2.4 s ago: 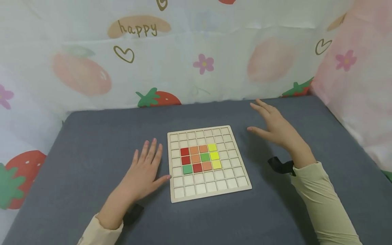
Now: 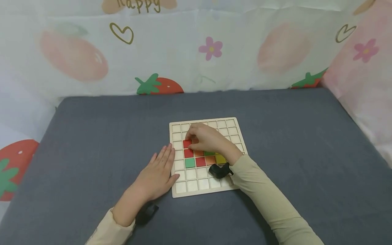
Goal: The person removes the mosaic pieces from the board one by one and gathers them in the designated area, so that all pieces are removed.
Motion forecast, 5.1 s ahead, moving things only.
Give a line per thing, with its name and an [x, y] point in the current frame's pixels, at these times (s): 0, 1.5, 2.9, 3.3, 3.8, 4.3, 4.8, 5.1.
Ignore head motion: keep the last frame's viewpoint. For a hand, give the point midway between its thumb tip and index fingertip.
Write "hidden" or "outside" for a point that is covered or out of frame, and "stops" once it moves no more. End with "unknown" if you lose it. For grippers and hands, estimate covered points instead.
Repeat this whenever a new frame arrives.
red square mosaic tile: [187, 144] [195, 140] [242, 138] [246, 137] [249, 135] stops
right hand: [186, 142] [194, 139] [236, 133] [241, 132] [245, 129] [246, 130] [247, 134] [247, 134]

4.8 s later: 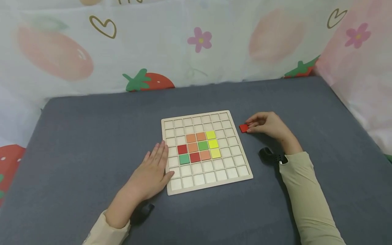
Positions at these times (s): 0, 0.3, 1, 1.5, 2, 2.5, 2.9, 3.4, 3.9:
right hand: [241, 126] [241, 127] [240, 127] [241, 122] [235, 121] [216, 124] [207, 124] [197, 128] unknown

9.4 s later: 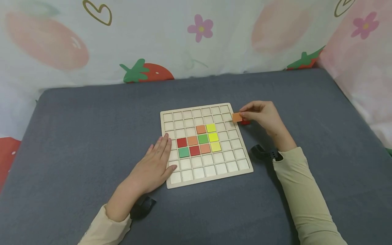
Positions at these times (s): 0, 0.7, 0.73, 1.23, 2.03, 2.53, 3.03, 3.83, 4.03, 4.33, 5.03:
orange square mosaic tile: [237, 117] [244, 115] [245, 115] [247, 116] [252, 118] [253, 118] stops
right hand: [234, 114] [242, 111] [242, 111] [244, 112] [248, 113] stops

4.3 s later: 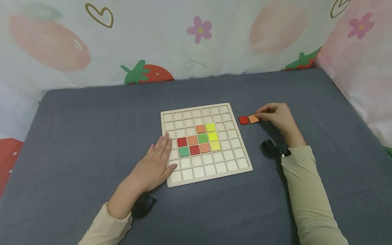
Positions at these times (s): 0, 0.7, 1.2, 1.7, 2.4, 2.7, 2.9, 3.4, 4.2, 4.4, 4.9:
right hand: [249, 114] [250, 115] [250, 115] [249, 111] [242, 112] [236, 114] [233, 115] [227, 118] [205, 123] [203, 123] [201, 125]

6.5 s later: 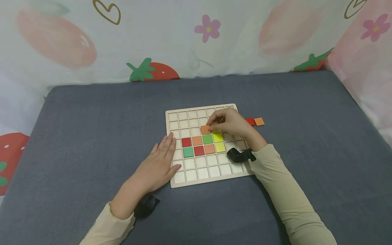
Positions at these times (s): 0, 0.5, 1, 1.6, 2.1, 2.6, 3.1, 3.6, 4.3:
orange square mosaic tile: [206, 129] [206, 129] [207, 128] [207, 129] [208, 128] [212, 128] [217, 129] [221, 129] [229, 128]
right hand: [205, 127] [205, 127] [206, 125] [206, 124] [206, 123] [210, 123] [215, 124] [219, 125] [226, 123]

